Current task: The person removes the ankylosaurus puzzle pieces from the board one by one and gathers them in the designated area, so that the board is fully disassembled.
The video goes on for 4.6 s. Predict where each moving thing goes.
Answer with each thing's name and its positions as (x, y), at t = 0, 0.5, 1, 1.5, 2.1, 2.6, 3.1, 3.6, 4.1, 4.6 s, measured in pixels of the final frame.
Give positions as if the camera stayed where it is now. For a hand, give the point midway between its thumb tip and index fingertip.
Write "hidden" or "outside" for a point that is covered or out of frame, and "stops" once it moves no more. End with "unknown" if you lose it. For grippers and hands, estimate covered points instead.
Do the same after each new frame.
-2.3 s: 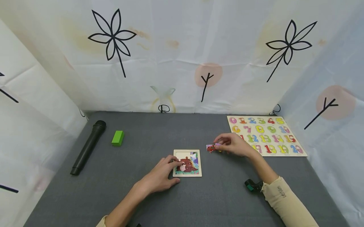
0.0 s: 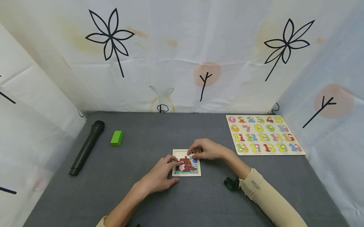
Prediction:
purple and white corner puzzle piece: (192, 156) (193, 156) (193, 153) (200, 151) (218, 148) (227, 147) stops
left hand: (180, 173) (180, 173) (180, 173) (180, 173) (180, 173) (180, 173) (180, 173) (180, 175) (179, 179) (177, 183)
right hand: (189, 157) (190, 158) (189, 154) (197, 152) (217, 148) (227, 148) (226, 148) (223, 147) (206, 151) (187, 158)

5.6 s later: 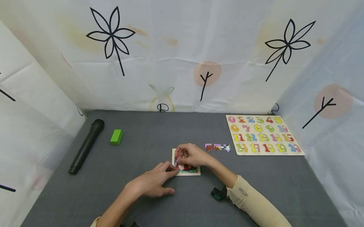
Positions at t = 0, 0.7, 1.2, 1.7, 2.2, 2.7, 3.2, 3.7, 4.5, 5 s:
blue and purple left-edge puzzle piece: (177, 160) (191, 157) (206, 159) (209, 157) (209, 157) hidden hidden hidden hidden hidden
right hand: (175, 161) (190, 158) (204, 158) (208, 157) (208, 157) (195, 160) (184, 162) stops

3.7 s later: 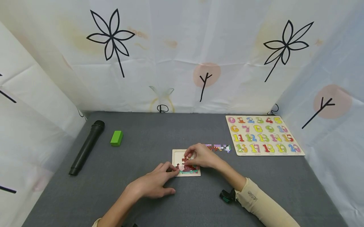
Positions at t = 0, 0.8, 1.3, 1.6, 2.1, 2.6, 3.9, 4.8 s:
reddish-brown dinosaur body puzzle piece: (186, 161) (186, 161) (187, 160) (187, 160) (193, 159) (212, 160) (216, 157) (219, 155)
right hand: (184, 162) (184, 161) (184, 161) (184, 161) (193, 160) (210, 157) (212, 158) (189, 163)

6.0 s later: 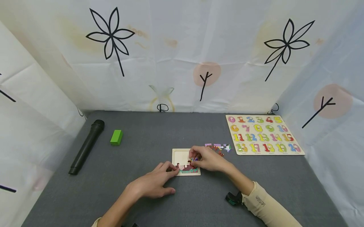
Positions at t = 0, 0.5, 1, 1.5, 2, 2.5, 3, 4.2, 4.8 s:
blue and purple right-edge puzzle piece: (194, 160) (194, 161) (194, 160) (197, 157) (220, 153) (231, 159) stops
left hand: (177, 182) (177, 182) (178, 183) (179, 184) (179, 183) (180, 183) (180, 185) (188, 199) (188, 199)
right hand: (190, 163) (190, 163) (190, 163) (193, 159) (217, 156) (227, 156) (225, 156) (177, 168) (176, 166)

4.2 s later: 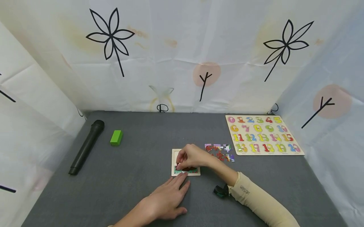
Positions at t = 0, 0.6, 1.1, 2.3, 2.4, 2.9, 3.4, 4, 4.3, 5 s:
green and brown corner puzzle piece: (178, 169) (178, 169) (179, 164) (212, 166) (211, 168) (212, 170) stops
pink, brown and green edge puzzle piece: (186, 170) (186, 170) (186, 170) (186, 170) (186, 170) (186, 170) (186, 170) (185, 169) (185, 169) (193, 166)
left hand: (188, 199) (188, 199) (188, 199) (185, 191) (184, 189) (178, 180) (187, 190) (191, 194) stops
right hand: (177, 168) (176, 166) (177, 161) (210, 164) (209, 165) (208, 166) (192, 165) (182, 170) (183, 170) (191, 164)

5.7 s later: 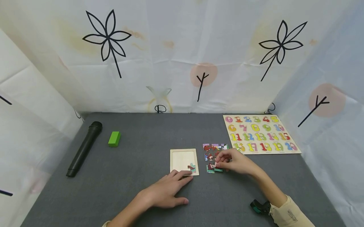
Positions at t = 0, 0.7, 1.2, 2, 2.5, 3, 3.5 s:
teal corner puzzle piece with brown tail: (192, 168) (192, 168) (192, 168) (192, 168) (192, 168) (202, 167) (226, 167)
left hand: (191, 190) (181, 181) (178, 182) stops
right hand: (216, 167) (218, 169) (204, 169) (191, 170) (191, 169) (200, 166) (226, 166)

